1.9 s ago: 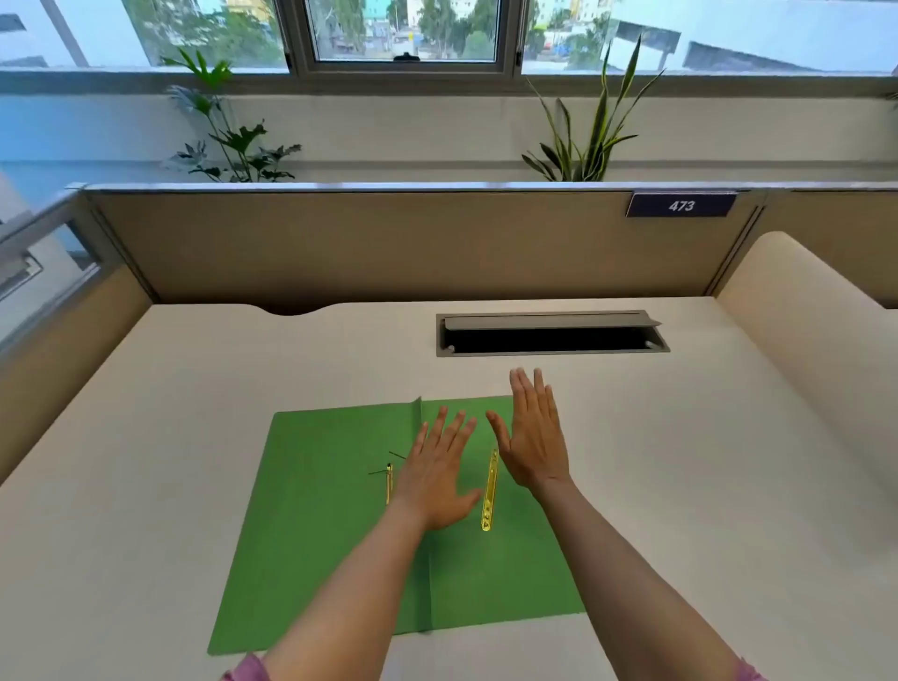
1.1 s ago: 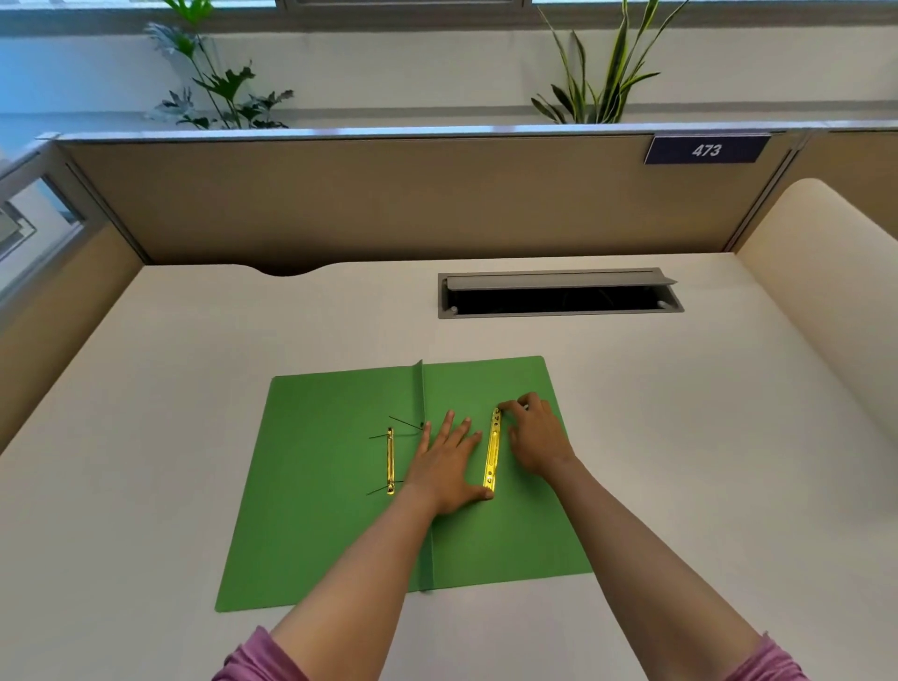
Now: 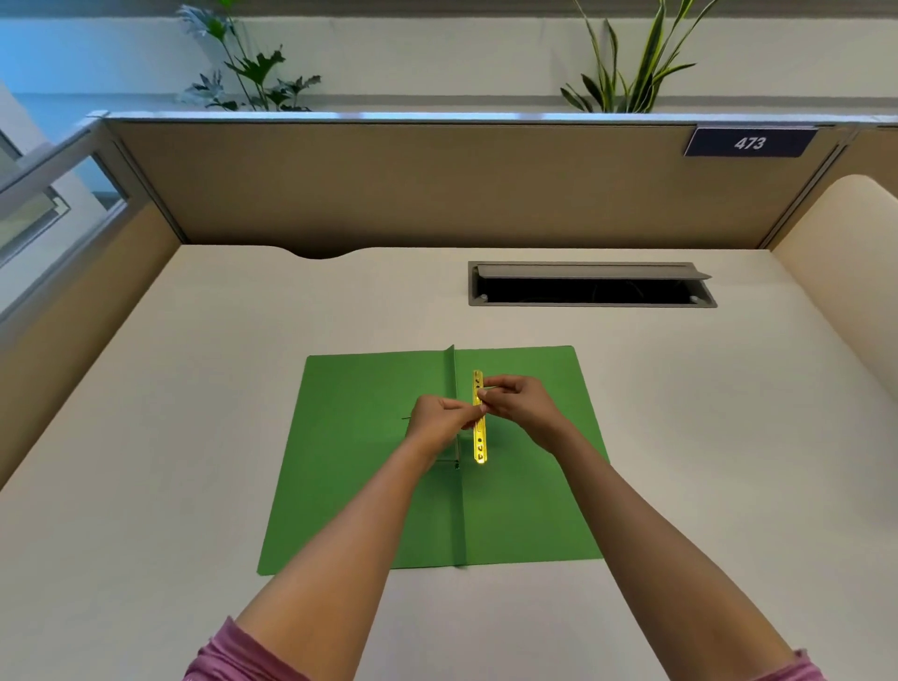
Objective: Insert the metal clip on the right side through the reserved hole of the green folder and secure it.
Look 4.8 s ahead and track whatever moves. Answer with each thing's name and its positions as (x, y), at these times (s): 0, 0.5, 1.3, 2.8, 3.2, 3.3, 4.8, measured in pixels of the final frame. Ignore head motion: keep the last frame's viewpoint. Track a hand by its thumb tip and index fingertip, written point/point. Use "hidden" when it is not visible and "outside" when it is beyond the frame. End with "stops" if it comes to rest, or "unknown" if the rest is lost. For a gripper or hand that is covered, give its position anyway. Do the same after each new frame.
gold metal clip bar: (480, 417) (426, 425) (426, 426) (428, 429) (431, 429) (434, 433) (456, 438)
left hand: (485, 411)/(478, 418) (431, 418)/(430, 422) (433, 421)/(433, 423) (437, 423)/(436, 428) (440, 426)/(436, 430) (442, 430)/(438, 432) (465, 445)/(462, 425)
right hand: (480, 396)/(478, 388) (445, 410)/(440, 397) (440, 409)/(439, 404) (439, 454)/(436, 450) (443, 455)/(442, 446) (451, 453)/(448, 442) (462, 438)/(477, 433)

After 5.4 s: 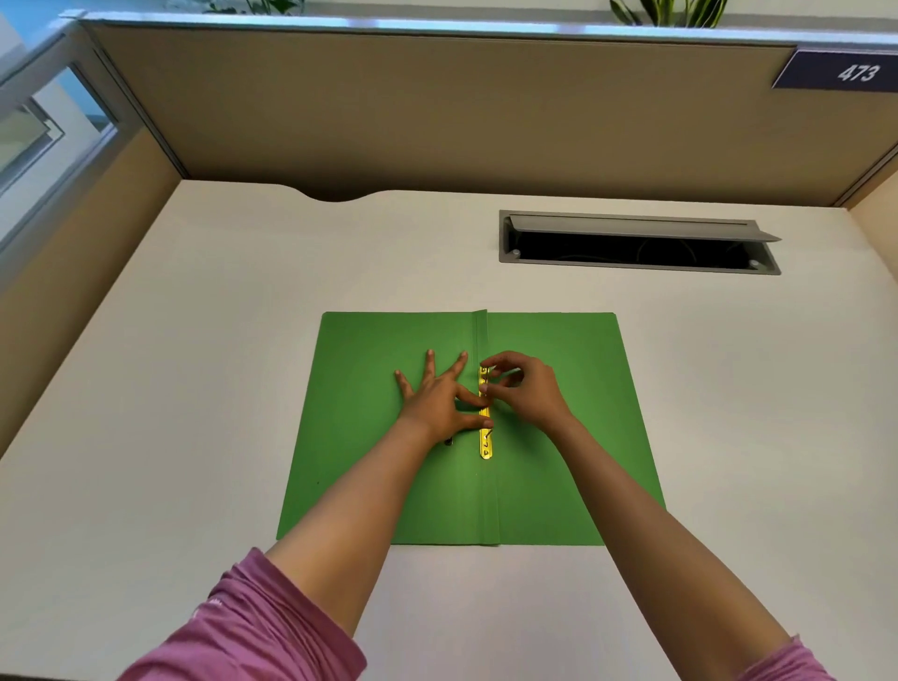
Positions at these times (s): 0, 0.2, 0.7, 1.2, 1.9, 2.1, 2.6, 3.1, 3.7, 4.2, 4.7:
right hand: (488, 390)/(486, 376) (491, 388)/(487, 383) (492, 392)/(484, 386) (487, 382)/(486, 373) (486, 370)/(494, 366) (482, 365)/(488, 362) (478, 354)/(497, 356) (479, 429)/(495, 432) (500, 448)/(491, 450) (505, 450)/(493, 434) (506, 460)/(495, 458)

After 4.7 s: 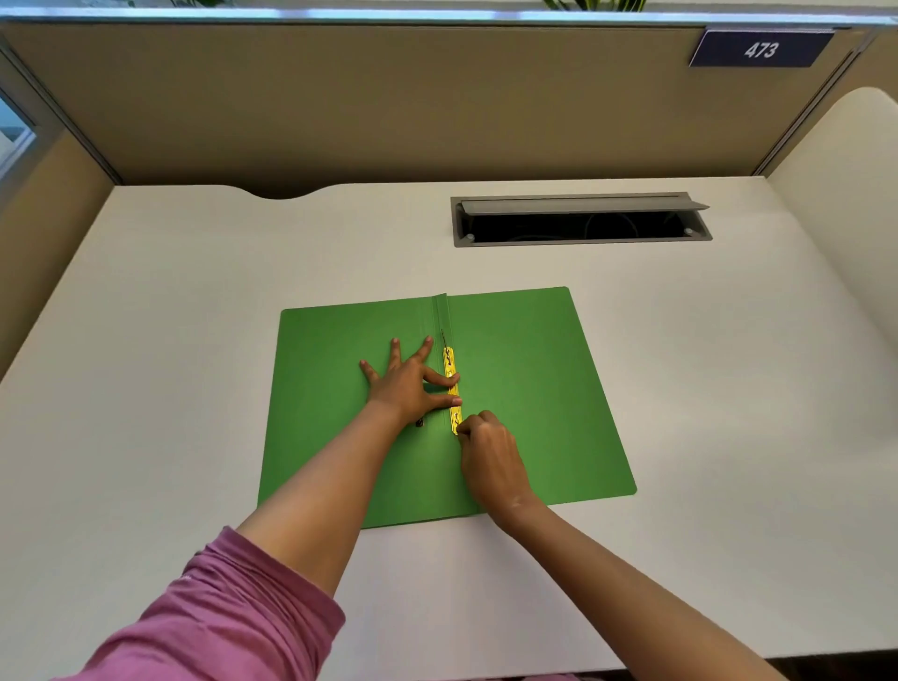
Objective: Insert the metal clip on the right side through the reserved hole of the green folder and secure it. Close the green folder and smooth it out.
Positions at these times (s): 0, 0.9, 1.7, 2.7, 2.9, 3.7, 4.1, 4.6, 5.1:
green paper folder: (439, 403) (439, 403) (439, 403) (439, 403) (439, 403) (446, 404) (442, 405) (449, 401) (521, 381)
left hand: (462, 404)/(455, 384) (462, 403)/(455, 382) (423, 375)/(418, 371) (298, 401)/(260, 411) (291, 403)/(262, 413) (263, 393)/(250, 411) (247, 365)/(271, 383) (351, 325)/(375, 339) (487, 382)/(446, 323)
right hand: (477, 434)/(466, 433) (463, 461)/(457, 449) (502, 427)/(523, 389) (501, 428)/(523, 390) (501, 427)/(523, 390) (501, 427)/(523, 391) (501, 427)/(523, 390) (497, 428)/(522, 390) (562, 329)/(535, 338)

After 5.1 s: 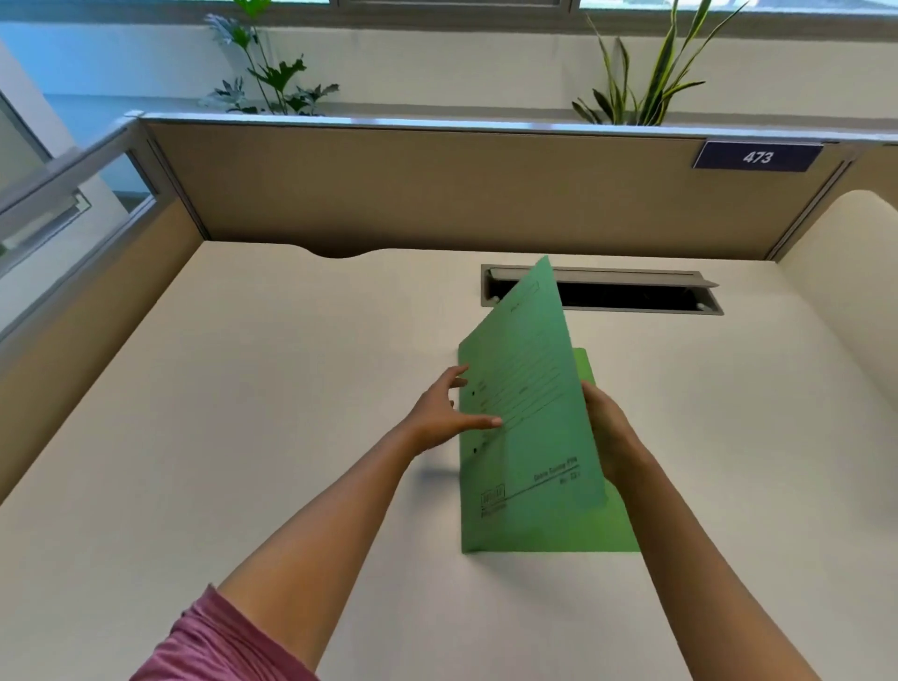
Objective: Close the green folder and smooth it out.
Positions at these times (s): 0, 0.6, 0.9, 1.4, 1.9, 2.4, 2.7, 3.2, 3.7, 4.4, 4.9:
green paper folder: (533, 428) (552, 440) (541, 446) (539, 446) (542, 442) (493, 403) (443, 386) (411, 350) (400, 329) (387, 323) (386, 322)
left hand: (500, 423)/(467, 370) (504, 472)/(492, 414) (499, 480)/(495, 420) (500, 447)/(487, 406) (498, 450)/(495, 436) (447, 407)/(442, 394) (401, 386)/(394, 374) (379, 363)/(348, 335) (385, 372)/(357, 340) stops
right hand: (570, 379)/(545, 387) (615, 394)/(622, 385) (584, 452)/(601, 426) (568, 466)/(592, 430) (570, 459)/(608, 432) (534, 426)/(569, 418) (478, 437)/(514, 402) (432, 405)/(472, 368) (421, 374)/(455, 342) (410, 366)/(431, 340) (406, 369)/(432, 340)

